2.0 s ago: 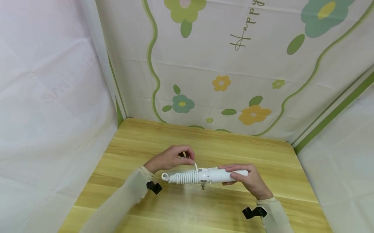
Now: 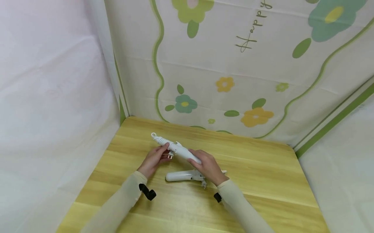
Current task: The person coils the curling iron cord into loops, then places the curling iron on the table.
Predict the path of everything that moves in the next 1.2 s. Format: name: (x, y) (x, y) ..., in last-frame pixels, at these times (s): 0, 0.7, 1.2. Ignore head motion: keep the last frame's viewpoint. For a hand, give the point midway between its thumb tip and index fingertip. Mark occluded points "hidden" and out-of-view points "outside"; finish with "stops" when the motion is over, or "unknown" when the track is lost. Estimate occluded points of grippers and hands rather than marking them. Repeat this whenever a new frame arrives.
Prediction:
white curling iron with wrapped cord: (177, 149) (153, 142) (154, 144)
left hand: (169, 147) (146, 139) (147, 143)
right hand: (188, 156) (163, 152) (162, 155)

